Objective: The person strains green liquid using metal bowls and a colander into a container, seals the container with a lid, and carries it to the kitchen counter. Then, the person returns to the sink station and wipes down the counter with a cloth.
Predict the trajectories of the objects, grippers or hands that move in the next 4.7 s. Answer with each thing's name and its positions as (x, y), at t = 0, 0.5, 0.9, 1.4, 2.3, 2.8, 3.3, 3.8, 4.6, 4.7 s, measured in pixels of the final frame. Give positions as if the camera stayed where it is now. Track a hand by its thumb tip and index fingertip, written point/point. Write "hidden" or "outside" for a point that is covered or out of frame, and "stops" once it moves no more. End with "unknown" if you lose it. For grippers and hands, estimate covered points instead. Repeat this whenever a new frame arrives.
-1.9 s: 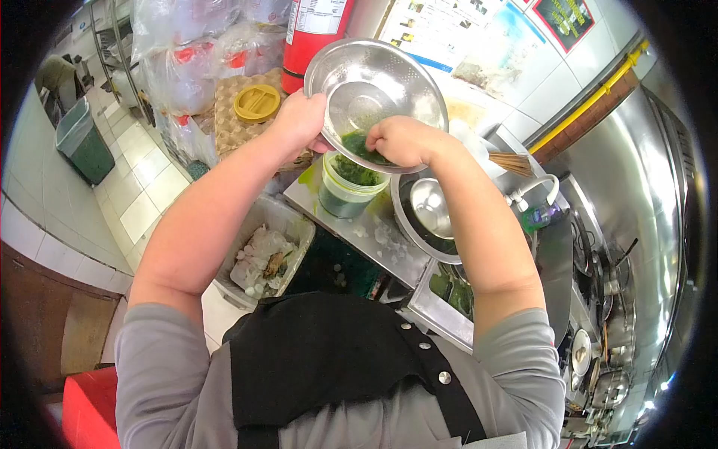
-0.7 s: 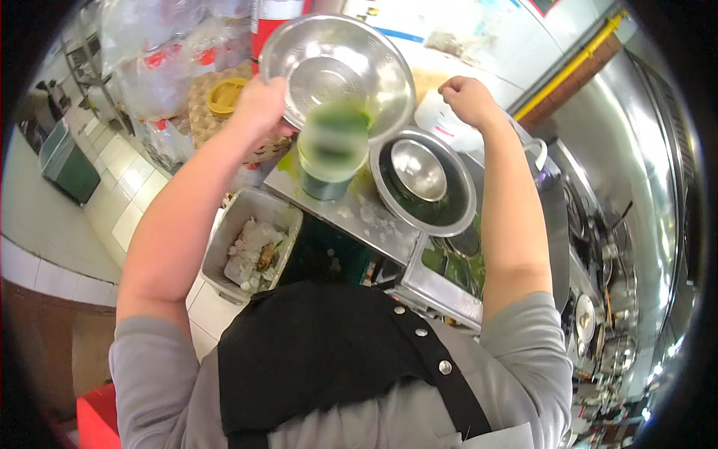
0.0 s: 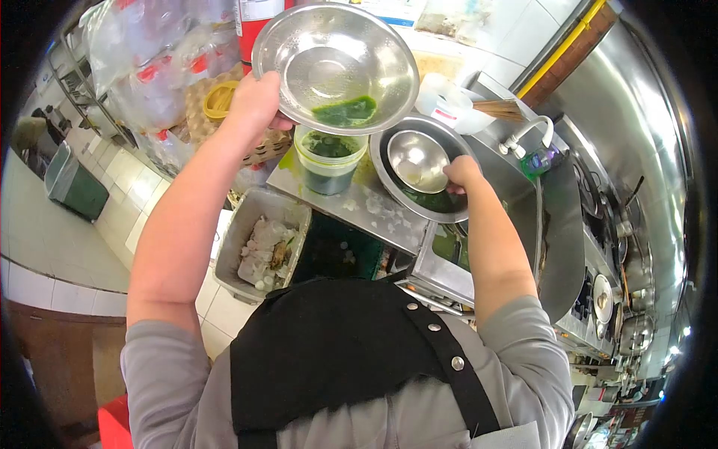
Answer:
large perforated steel colander: (335, 68) (336, 68) (340, 69) (335, 69) (319, 66) (326, 71) stops
small steel bowl: (418, 162) (452, 141) (441, 157) (434, 146) (456, 88) (429, 55) (375, 49) (369, 49) (368, 44) (366, 42)
left hand: (282, 78)/(288, 82) (275, 77)/(285, 80) (278, 76)/(288, 81) (281, 77)/(285, 80) (262, 80)/(276, 86) (274, 81)/(286, 91) stops
right hand: (445, 168)/(450, 178) (472, 144)/(478, 144) (462, 162)/(465, 161) (465, 155)/(460, 155) (493, 99)/(489, 104) (476, 65)/(472, 70) (432, 47)/(431, 53) (427, 41)/(427, 50) (426, 34)/(427, 45) (424, 32)/(426, 42)

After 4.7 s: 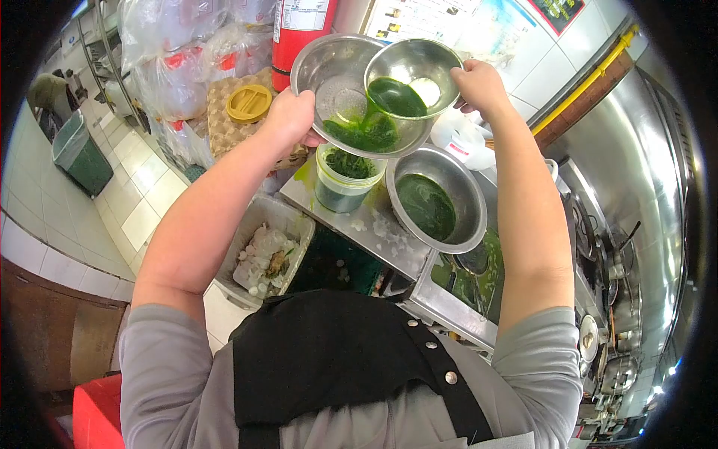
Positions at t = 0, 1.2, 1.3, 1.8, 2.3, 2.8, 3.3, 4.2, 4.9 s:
small steel bowl: (413, 79) (405, 72) (404, 71) (397, 65) (395, 82) (476, 165) (441, 195) (486, 117) (398, 91)
right hand: (456, 72)/(456, 82) (447, 64)/(449, 68) (446, 62)/(450, 66) (439, 55)/(445, 58) (442, 76)/(444, 72) (502, 164)/(508, 166) (467, 198)/(470, 198) (521, 128)/(518, 132) (443, 84)/(450, 96)

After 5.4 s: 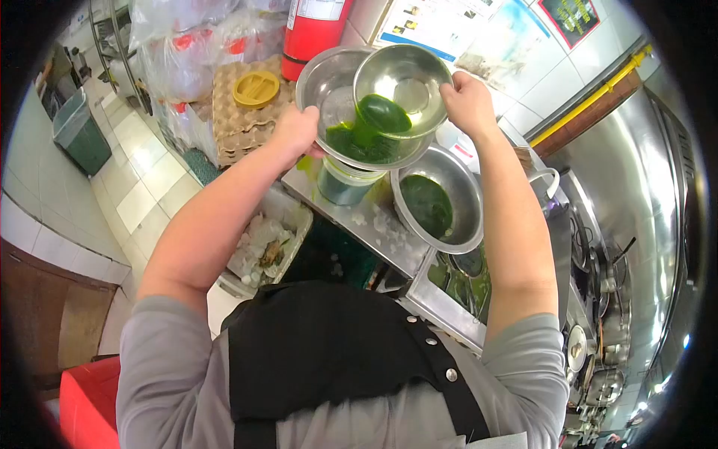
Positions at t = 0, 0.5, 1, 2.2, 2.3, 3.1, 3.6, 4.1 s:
large perforated steel colander: (357, 111) (361, 107) (367, 101) (380, 92) (380, 91) (376, 81) (368, 87) (371, 99)
small steel bowl: (403, 91) (404, 76) (399, 62) (430, 189) (427, 190) (481, 136) (497, 124) (443, 84)
left hand: (317, 110)/(323, 109) (319, 103)/(322, 103) (318, 96)/(323, 97) (324, 91)/(329, 95) (325, 91)/(330, 94) (325, 83)/(329, 89) (318, 89)/(324, 94) (322, 98)/(327, 101)
right hand: (446, 85)/(453, 95) (449, 69)/(455, 75) (448, 61)/(451, 60) (457, 195)/(458, 197) (453, 198)/(448, 199) (514, 144)/(510, 146) (527, 138)/(523, 138) (487, 90)/(485, 96)

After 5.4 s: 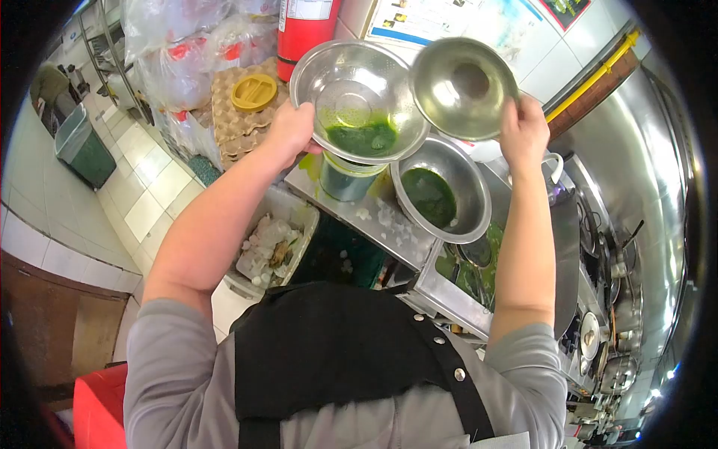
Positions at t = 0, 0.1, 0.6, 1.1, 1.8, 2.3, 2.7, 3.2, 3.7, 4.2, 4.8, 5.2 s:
large perforated steel colander: (359, 102) (359, 104) (362, 107) (365, 108) (364, 104) (381, 84) (379, 84) (357, 83) (355, 85) (359, 88) (368, 80) (374, 83)
small steel bowl: (463, 89) (480, 110) (463, 187) (467, 182) (440, 181) (506, 115) (454, 68) (409, 63) (400, 60) (390, 58) (488, 75) (471, 171)
left hand: (312, 106)/(319, 106) (310, 111)/(319, 109) (314, 116)/(313, 113) (311, 116)/(316, 119) (313, 109)/(317, 109) (330, 84)/(335, 87) (328, 85)/(333, 86) (316, 82)/(324, 84) (314, 80)/(322, 86) (316, 82)/(323, 89) (315, 83)/(325, 89) (322, 83)/(326, 92)
right hand: (511, 101)/(513, 106) (519, 129)/(522, 137) (494, 198)/(497, 211) (489, 187)/(492, 186) (466, 191)/(463, 191) (537, 131)/(531, 133) (496, 79)/(492, 83) (456, 57)/(463, 70) (446, 48)/(452, 55) (434, 47)/(440, 48) (531, 87)/(535, 97) (498, 169)/(502, 168)

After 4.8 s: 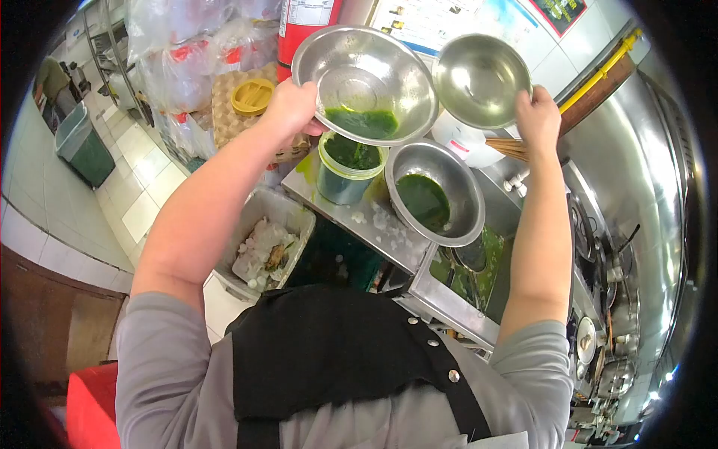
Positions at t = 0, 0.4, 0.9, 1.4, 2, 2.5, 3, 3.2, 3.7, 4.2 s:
large perforated steel colander: (365, 85) (367, 87) (371, 89) (374, 88) (373, 88) (372, 90) (362, 101) (363, 104) (369, 98) (372, 94)
small steel bowl: (481, 81) (465, 176) (454, 187) (430, 187) (483, 139) (448, 71) (385, 70) (377, 74) (481, 107) (480, 183)
left hand: (313, 87)/(322, 94) (320, 87)/(324, 96) (320, 88)/(325, 90) (325, 88)/(330, 90) (330, 88)/(328, 94) (325, 91)/(331, 93) (320, 92)/(324, 98) (320, 92)/(324, 102) (321, 100)/(325, 103) (325, 95)/(327, 103)
right hand: (523, 92)/(528, 102) (492, 174)/(496, 172) (477, 188)/(480, 186) (456, 189)/(460, 190) (515, 151)/(511, 153) (494, 78)/(491, 84) (429, 57)/(434, 58) (418, 63)/(420, 59) (521, 114)/(527, 126) (509, 196)/(510, 207)

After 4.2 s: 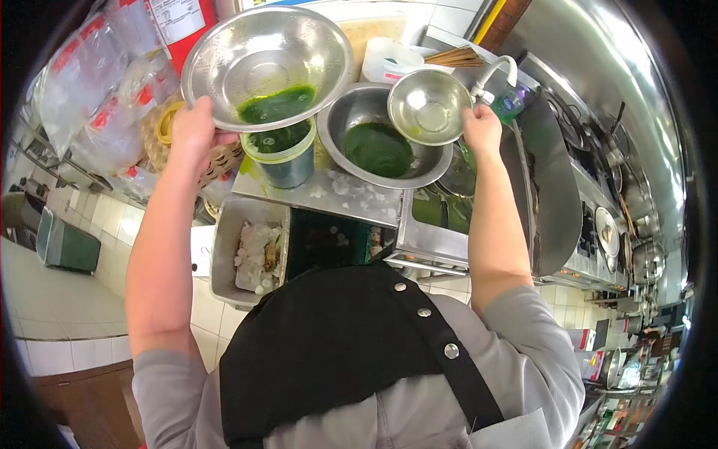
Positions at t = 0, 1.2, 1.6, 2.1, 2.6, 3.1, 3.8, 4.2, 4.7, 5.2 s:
large perforated steel colander: (267, 68) (271, 88) (272, 90) (273, 89) (277, 99) (280, 102) (280, 102) (280, 102) (280, 102) (280, 71)
small steel bowl: (430, 107) (407, 142) stops
left hand: (211, 99)/(222, 103) (216, 119)/(224, 115) (223, 127)/(231, 127) (224, 119)/(237, 127) (224, 132)/(234, 133) (210, 118)/(229, 131) (198, 266)/(201, 271) (202, 273)/(203, 277) (211, 121)/(224, 134) (217, 97)/(222, 100)
right hand: (467, 109)/(473, 121) (440, 140)/(448, 148) (439, 141)/(447, 145) (440, 142)/(448, 146) (440, 142)/(447, 146) (440, 141)/(448, 144) (471, 145)/(477, 149) (478, 160)/(478, 163) (454, 189)/(456, 194) (449, 220)/(453, 224)

